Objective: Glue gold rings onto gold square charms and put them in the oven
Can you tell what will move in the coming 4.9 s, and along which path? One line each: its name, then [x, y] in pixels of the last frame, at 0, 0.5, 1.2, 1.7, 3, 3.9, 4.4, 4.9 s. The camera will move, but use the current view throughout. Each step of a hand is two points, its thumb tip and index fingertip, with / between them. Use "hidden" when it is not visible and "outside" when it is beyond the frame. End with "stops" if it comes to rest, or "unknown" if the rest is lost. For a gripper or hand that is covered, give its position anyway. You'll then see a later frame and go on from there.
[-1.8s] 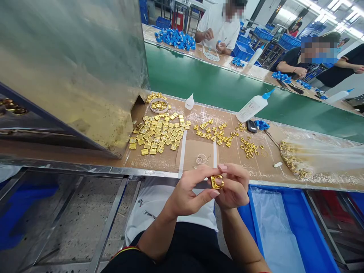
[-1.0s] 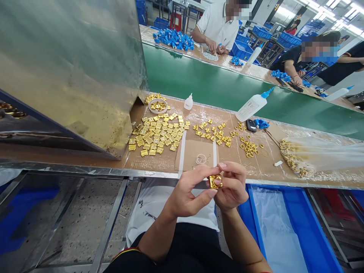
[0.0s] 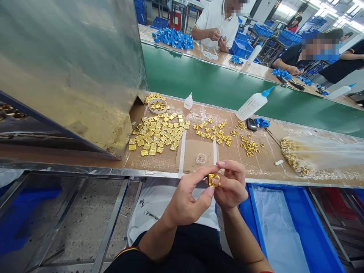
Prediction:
gold square charm with ring attached: [214, 180] [213, 180] [208, 177] [203, 178] hidden hidden hidden hidden
left hand: [213, 189]/[223, 168] [214, 189]/[222, 168] [210, 182]/[221, 171] [206, 179]/[219, 174] [157, 101]/[160, 101] [146, 154]/[150, 154] [187, 162]/[186, 160] [189, 159]/[188, 157]
right hand: [211, 174]/[211, 183] [212, 174]/[210, 182] [210, 172]/[205, 178] [206, 175]/[201, 181] [229, 150]/[226, 152] [228, 150]/[227, 151] [207, 163]/[203, 162] [207, 164]/[204, 158]

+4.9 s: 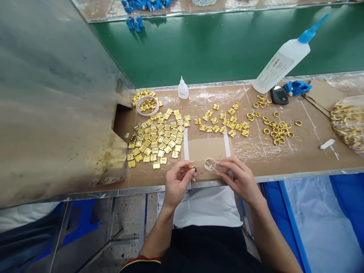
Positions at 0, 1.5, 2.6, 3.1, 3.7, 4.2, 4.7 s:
gold square charm: [193, 168] [197, 173] stops
thin glue applicator stick: [213, 166] [217, 161] [202, 174] stops
left hand: [195, 169]/[194, 164] [201, 177]/[200, 170] stops
right hand: [218, 170]/[212, 164] [222, 156]/[220, 157] [206, 173]/[204, 174] stops

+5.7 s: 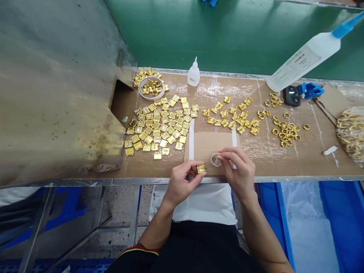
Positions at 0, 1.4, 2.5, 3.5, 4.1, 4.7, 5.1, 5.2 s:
thin glue applicator stick: [217, 159] [209, 170] stops
right hand: [220, 155]/[217, 160] [213, 167]/[210, 169] [212, 166]/[208, 170] stops

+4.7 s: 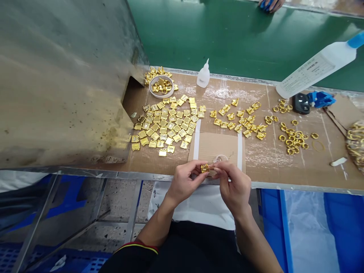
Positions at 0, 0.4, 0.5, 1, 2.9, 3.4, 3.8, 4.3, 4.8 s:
gold square charm: [205, 168] [205, 169] [204, 169] [203, 168] [63, 260] [86, 260] [177, 203] [216, 182] [221, 179]
thin glue applicator stick: [212, 168] [212, 169] [212, 169] [227, 165] hidden hidden hidden hidden hidden
gold ring: hidden hidden hidden hidden hidden outside [193, 219] [249, 192] [238, 182]
left hand: [208, 172]/[210, 165] [208, 172]/[210, 165] [208, 172]/[209, 165] [207, 172]/[206, 166] [65, 268]/[73, 245] outside/[96, 242] [184, 215]/[183, 183] [222, 193]/[223, 158] [229, 190]/[228, 164]
right hand: [218, 167]/[212, 171] [218, 167]/[211, 171] [218, 168]/[211, 172] [231, 165]/[226, 167] unknown

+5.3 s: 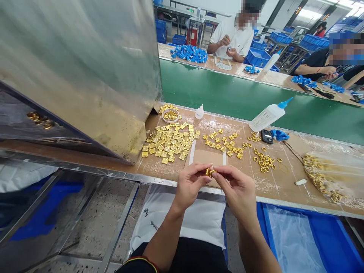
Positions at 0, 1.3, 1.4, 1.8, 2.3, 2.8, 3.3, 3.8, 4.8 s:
gold square charm: [208, 172] [202, 172] [204, 173] [213, 182] [203, 179] [199, 180] stops
gold ring: [212, 173] [206, 175] [207, 175] [213, 177] [205, 179] stops
left hand: [214, 177]/[213, 165] [204, 173]/[207, 166] [203, 173]/[209, 169] [208, 173]/[216, 175] [201, 182]/[203, 178] [197, 173]/[201, 183] [194, 172]/[197, 182] [199, 178]/[197, 180] [198, 174]/[198, 182]
right hand: [212, 173]/[211, 171] [211, 178]/[214, 165] [208, 180]/[208, 172] [215, 178]/[208, 181] [207, 183]/[208, 174] [205, 177]/[201, 177] [205, 174]/[202, 177] [203, 175]/[202, 180] [207, 178]/[200, 178]

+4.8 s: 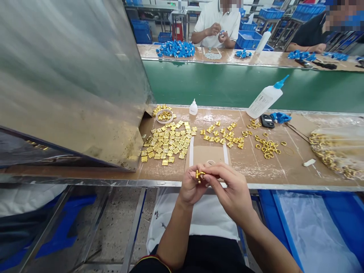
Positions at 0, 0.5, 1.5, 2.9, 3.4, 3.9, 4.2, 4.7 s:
gold square charm: [198, 175] [196, 179] [199, 178] [191, 170] [192, 178] [193, 179] [193, 179] [195, 183]
gold ring: [201, 175] [200, 179] [201, 179] [194, 171] [197, 177] [197, 179] [197, 179] [200, 183]
left hand: [195, 172]/[199, 179] [194, 174]/[197, 185] [198, 170]/[201, 181] [197, 161]/[193, 172] [194, 164]/[195, 179] [193, 170]/[197, 181] [191, 170]/[196, 180] [191, 173]/[199, 185]
right hand: [206, 174]/[199, 175] [204, 178]/[199, 181] [203, 174]/[203, 182] [199, 171]/[197, 180] [200, 172]/[196, 176] [201, 173]/[194, 181] [200, 176]/[197, 179] [204, 180]/[203, 187]

